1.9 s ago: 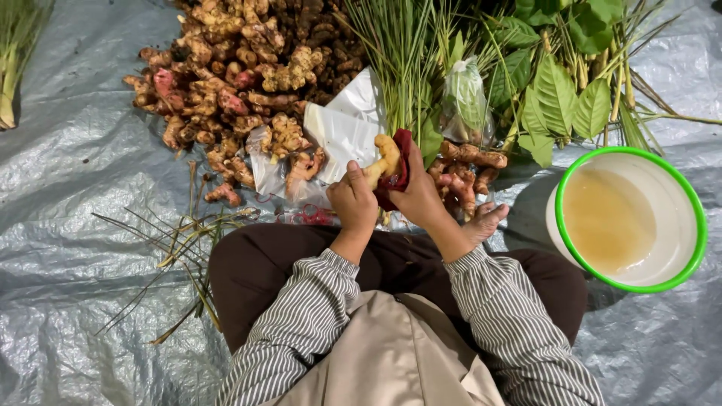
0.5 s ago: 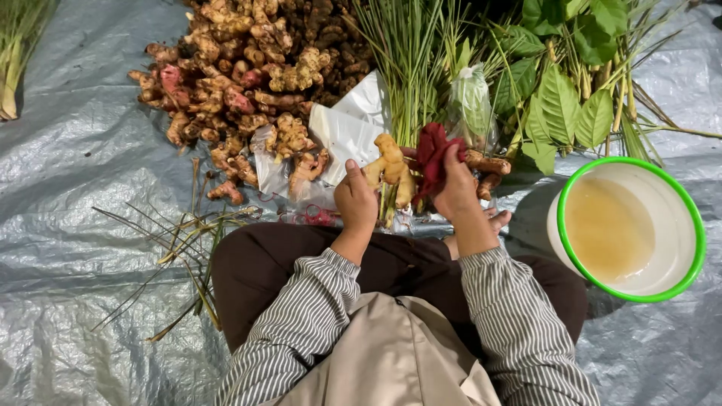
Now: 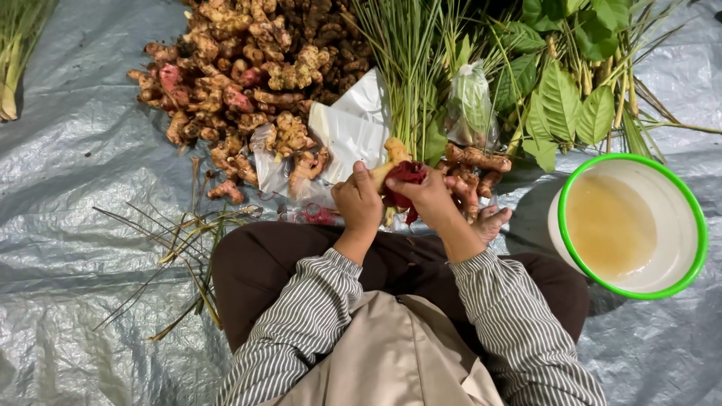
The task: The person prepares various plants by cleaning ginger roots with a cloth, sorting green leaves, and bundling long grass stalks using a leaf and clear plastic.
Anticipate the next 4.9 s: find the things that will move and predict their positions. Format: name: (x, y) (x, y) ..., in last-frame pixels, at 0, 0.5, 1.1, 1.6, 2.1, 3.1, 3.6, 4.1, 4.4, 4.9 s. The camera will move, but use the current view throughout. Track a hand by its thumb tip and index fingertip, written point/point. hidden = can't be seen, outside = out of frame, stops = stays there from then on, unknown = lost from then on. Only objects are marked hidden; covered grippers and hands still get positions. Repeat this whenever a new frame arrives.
pale yellow ginger root: (390, 162) (397, 170) (397, 169) (383, 174) (396, 172) (395, 173) (407, 182) (419, 188) (395, 170) (395, 175)
dark red cloth: (405, 184) (406, 197) (424, 195) (407, 178) (423, 170) (422, 175) (430, 178) (442, 161) (447, 155) (425, 171)
left hand: (361, 166)/(375, 178) (363, 169)/(380, 185) (348, 169)/(377, 180) (366, 145)/(372, 158) (391, 166)/(397, 162) (407, 185)/(395, 159) (416, 196)/(409, 167) (424, 205)/(420, 176) (391, 166)/(383, 156) (383, 160)/(384, 160)
right hand: (385, 184)/(393, 177) (388, 200)/(392, 186) (418, 186)/(408, 195) (403, 188)/(402, 165) (410, 174)/(415, 168) (411, 187)/(415, 164) (413, 180)/(418, 172) (422, 167)/(431, 166) (459, 137)/(441, 141) (405, 163)/(420, 159)

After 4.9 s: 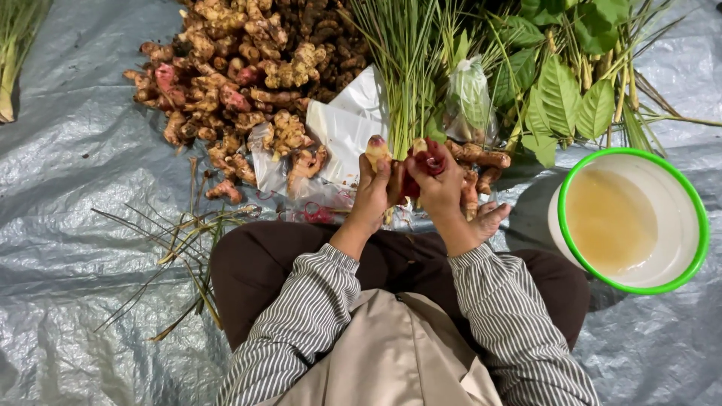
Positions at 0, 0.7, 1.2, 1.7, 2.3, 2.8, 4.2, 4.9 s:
pale yellow ginger root: (394, 171) (394, 176) (375, 157) (382, 171) (399, 170) (398, 179) (487, 149) (487, 149)
dark red cloth: (424, 167) (430, 154) (370, 192) (412, 157) (409, 176) (458, 157) (521, 133) (509, 131)
left hand: (381, 157)/(383, 156) (377, 158)/(386, 161) (364, 150)/(373, 157) (362, 151)/(374, 141) (396, 181)/(400, 140) (414, 177)/(389, 135) (328, 143)/(326, 119) (335, 132)/(331, 132)
right hand: (403, 159)/(419, 155) (420, 153)/(423, 141) (366, 206)/(363, 189) (394, 179)/(407, 147) (409, 184)/(417, 176) (468, 131)/(467, 139) (526, 116)/(524, 119) (504, 123)/(511, 118)

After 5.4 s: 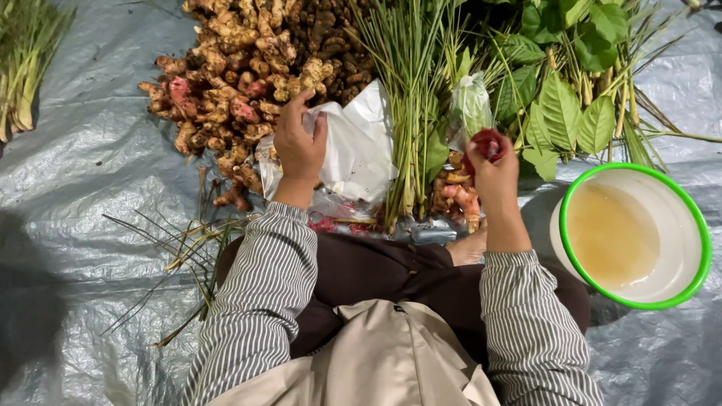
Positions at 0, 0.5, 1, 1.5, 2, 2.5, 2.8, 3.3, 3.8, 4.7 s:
dark red cloth: (484, 150) (430, 185) (430, 178) (438, 163) (394, 190) (448, 177) (427, 166) (470, 152) (426, 176) (429, 160)
translucent white plastic bag: (351, 149) (335, 145) (338, 142) (342, 148) (330, 147) stops
single green leaf: (435, 153) (435, 153) (435, 153) (439, 134) (407, 131) (418, 146) (408, 151) (423, 174) (417, 167) (407, 166)
left hand: (322, 115)/(311, 97) (286, 111)/(293, 120) (279, 121)/(266, 113) (307, 129)/(258, 114) (387, 154)/(393, 143) (387, 160)/(390, 143) (410, 164)/(407, 139) (412, 178)/(410, 159) (406, 163)/(401, 154) (408, 198)/(409, 175)
right hand: (469, 146)/(482, 140) (415, 200)/(428, 195) (418, 176)/(426, 175) (431, 161)/(437, 157) (388, 205)/(380, 178) (446, 148)/(459, 144) (402, 176)/(412, 161) (473, 153)/(474, 149) (417, 170)/(427, 168) (432, 182)/(429, 160)

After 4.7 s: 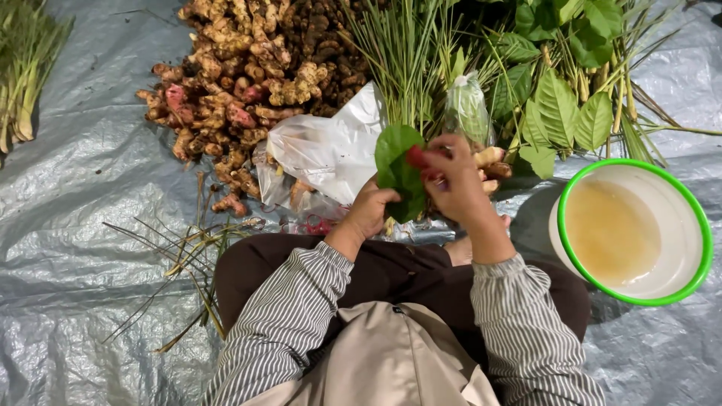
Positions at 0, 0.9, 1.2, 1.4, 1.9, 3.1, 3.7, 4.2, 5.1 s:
dark red cloth: (422, 162) (404, 179) (411, 173) (425, 177) (483, 142) (513, 168) (610, 125) (507, 139) (456, 191)
single green leaf: (399, 169) (377, 149) (376, 153) (397, 167) (452, 143) (478, 129) stops
sprig with four large green leaves: (558, 120) (558, 120) (558, 120) (558, 120) (558, 120) (558, 120) (583, 87) (464, 134) (407, 148)
left hand: (403, 201)/(403, 178) (358, 152)/(401, 158) (356, 152)/(369, 155) (376, 170)/(388, 173) (379, 162)/(398, 157) (371, 158)/(363, 144) (393, 168)/(395, 160) (432, 200)/(415, 149) (411, 178)/(406, 161)
right hand: (425, 184)/(421, 163) (398, 192)/(396, 170) (406, 188)/(406, 169) (415, 182)/(422, 161) (472, 151)/(484, 140) (505, 179)/(523, 180) (610, 123)/(612, 117) (500, 146)/(512, 110) (454, 163)/(448, 156)

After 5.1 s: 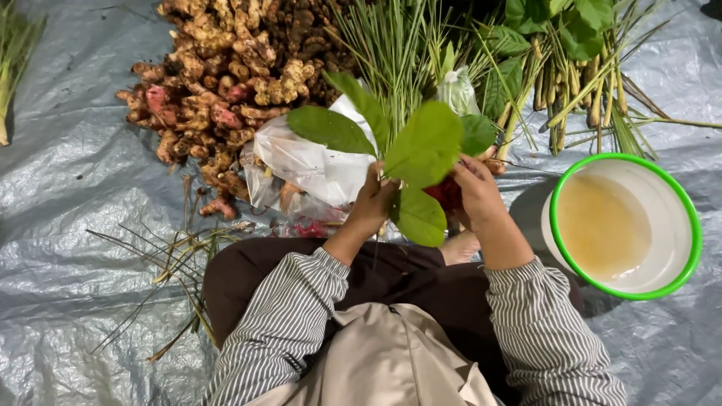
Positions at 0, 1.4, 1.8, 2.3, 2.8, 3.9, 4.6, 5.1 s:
dark red cloth: (447, 191) (493, 153) (459, 164) (501, 146) (400, 193) (386, 197) (395, 170) (459, 175)
sprig with four large green leaves: (397, 147) (401, 145) (388, 146) (408, 135) (333, 155) (297, 107) (374, 105) (381, 113)
left hand: (402, 178)/(396, 160) (406, 177)/(406, 177) (414, 180)/(410, 185) (408, 192)/(423, 184) (380, 161)/(386, 153) (357, 158)/(365, 146) (381, 169)/(390, 177) (382, 166)/(381, 183)
right hand: (444, 162)/(438, 155) (494, 138)/(507, 137) (459, 165)/(468, 143) (498, 137)/(513, 134) (380, 210)/(388, 179) (387, 210)/(393, 196) (395, 186)/(398, 159) (483, 137)/(452, 146)

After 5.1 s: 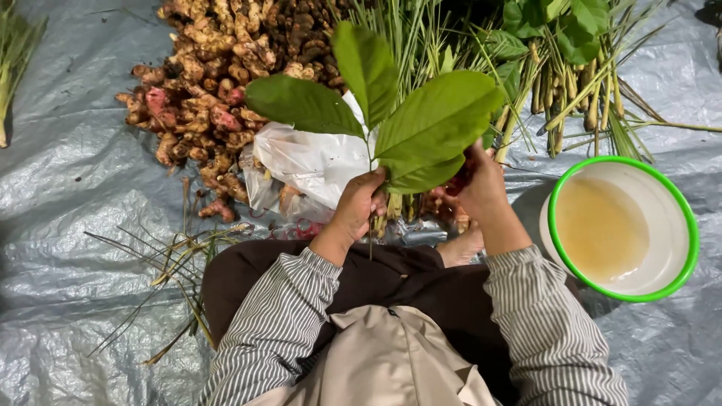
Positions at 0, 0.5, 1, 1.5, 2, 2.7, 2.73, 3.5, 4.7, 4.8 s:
dark red cloth: (459, 177) (441, 201) (443, 196) (461, 183) (479, 169) (519, 141) (513, 140) (511, 149) (402, 191) (399, 191)
sprig with four large green leaves: (381, 115) (390, 123) (359, 129) (403, 147) (405, 150) (423, 166) (428, 168) (424, 158) (362, 105) (367, 102)
left hand: (383, 167)/(381, 184) (401, 176)/(400, 194) (356, 154)/(366, 158) (392, 176)/(388, 198) (398, 181)/(388, 203) (402, 196)/(398, 212) (404, 198)/(399, 214) (404, 186)/(408, 206) (378, 159)/(376, 143) (384, 164)/(374, 141)
right hand: (483, 138)/(453, 147) (432, 169)/(441, 151) (437, 163)/(436, 154) (415, 163)/(425, 160) (522, 128)/(469, 128) (569, 125)/(539, 112) (564, 126)/(521, 115) (547, 132)/(520, 126) (389, 200)/(396, 188) (387, 204)/(393, 191)

